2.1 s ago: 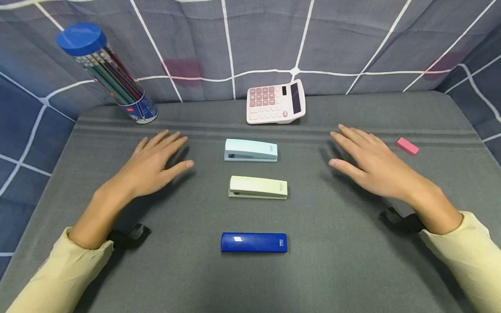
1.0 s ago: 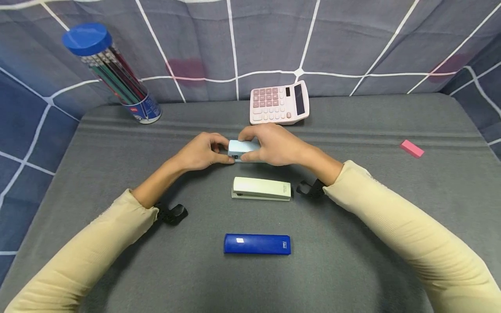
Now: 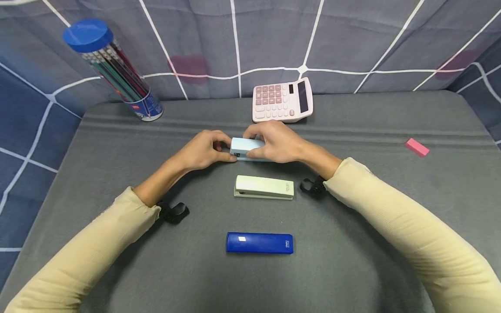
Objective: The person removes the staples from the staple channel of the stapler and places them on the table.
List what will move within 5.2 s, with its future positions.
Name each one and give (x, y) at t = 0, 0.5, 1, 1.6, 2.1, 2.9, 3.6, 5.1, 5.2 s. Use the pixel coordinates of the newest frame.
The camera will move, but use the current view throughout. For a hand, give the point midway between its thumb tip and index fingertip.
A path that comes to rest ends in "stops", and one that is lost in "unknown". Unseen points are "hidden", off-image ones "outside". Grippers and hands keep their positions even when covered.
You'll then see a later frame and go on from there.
light blue stapler: (255, 149) (255, 149) (255, 148) (259, 148) (262, 149) (273, 152) (279, 152) stops
right hand: (243, 150) (241, 151) (243, 149) (259, 140) (266, 127) (304, 132) (320, 146) (249, 160) (248, 161)

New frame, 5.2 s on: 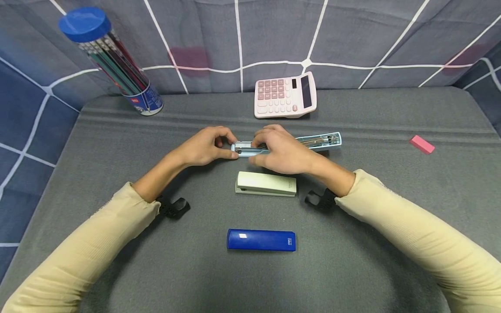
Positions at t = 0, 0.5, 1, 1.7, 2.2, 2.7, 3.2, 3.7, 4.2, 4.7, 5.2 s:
silver staple strip: (244, 144) (244, 144) (242, 145) (242, 142) (243, 141) (258, 140) (292, 149) (320, 154) (353, 141) (357, 141) (354, 146)
right hand: (250, 157) (248, 155) (242, 147) (239, 143) (242, 141) (253, 139) (287, 150) (313, 156) (344, 143) (350, 141) (348, 148)

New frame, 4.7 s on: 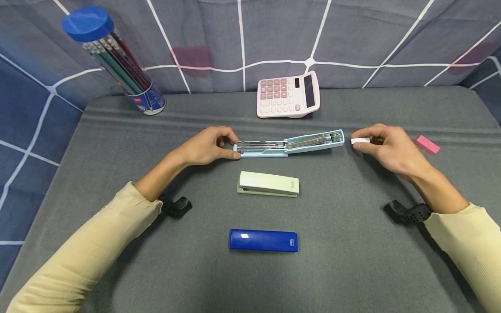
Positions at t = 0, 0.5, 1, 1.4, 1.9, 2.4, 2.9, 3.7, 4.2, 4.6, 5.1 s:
pale green stapler: (268, 183) (268, 183) (268, 183) (268, 183) (268, 183) (268, 183) (269, 183) (269, 184) (269, 183) (269, 181) (279, 182)
left hand: (236, 150) (236, 151) (236, 151) (236, 151) (236, 150) (235, 149) (238, 178) (242, 189) stops
right hand: (354, 141) (352, 148) (351, 148) (355, 148) (335, 165) (286, 188) (286, 187) (256, 182) (253, 185) (256, 182) (287, 174)

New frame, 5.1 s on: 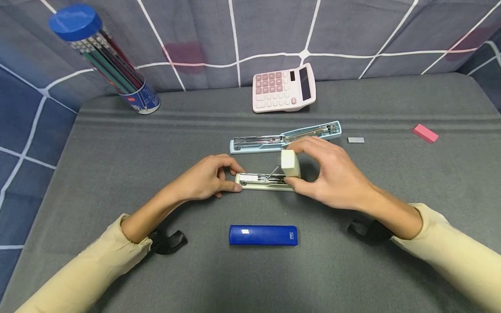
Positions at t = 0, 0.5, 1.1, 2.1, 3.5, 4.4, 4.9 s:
pale green stapler: (276, 177) (293, 179) stops
right hand: (284, 169) (331, 179) (313, 178) (263, 185) (241, 179) stops

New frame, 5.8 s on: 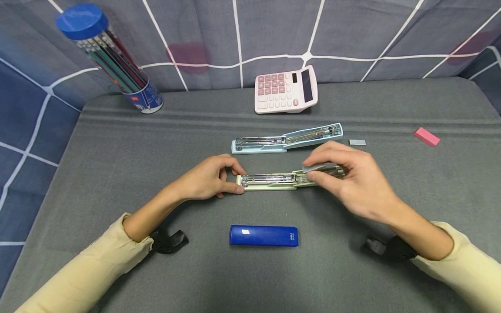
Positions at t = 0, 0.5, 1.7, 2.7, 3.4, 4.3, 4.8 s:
silver staple strip: (313, 168) (373, 152) (376, 167) stops
left hand: (242, 186) (242, 186) (242, 186) (241, 185) (241, 185) (235, 241) (234, 242)
right hand: (305, 172) (366, 155) (371, 164) (324, 195) (270, 242) (252, 242) (255, 242)

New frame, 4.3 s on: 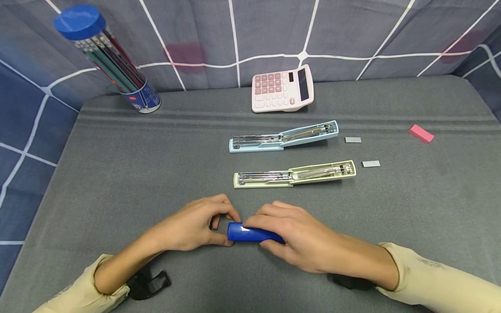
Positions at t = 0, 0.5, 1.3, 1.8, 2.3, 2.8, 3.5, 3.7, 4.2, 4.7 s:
dark blue stapler: (261, 233) (260, 233) (260, 232) (264, 230) (283, 231) (295, 231) stops
right hand: (249, 239) (252, 238) (251, 237) (259, 234) (305, 240) (330, 242) (259, 247) (253, 248) (251, 246) (250, 241)

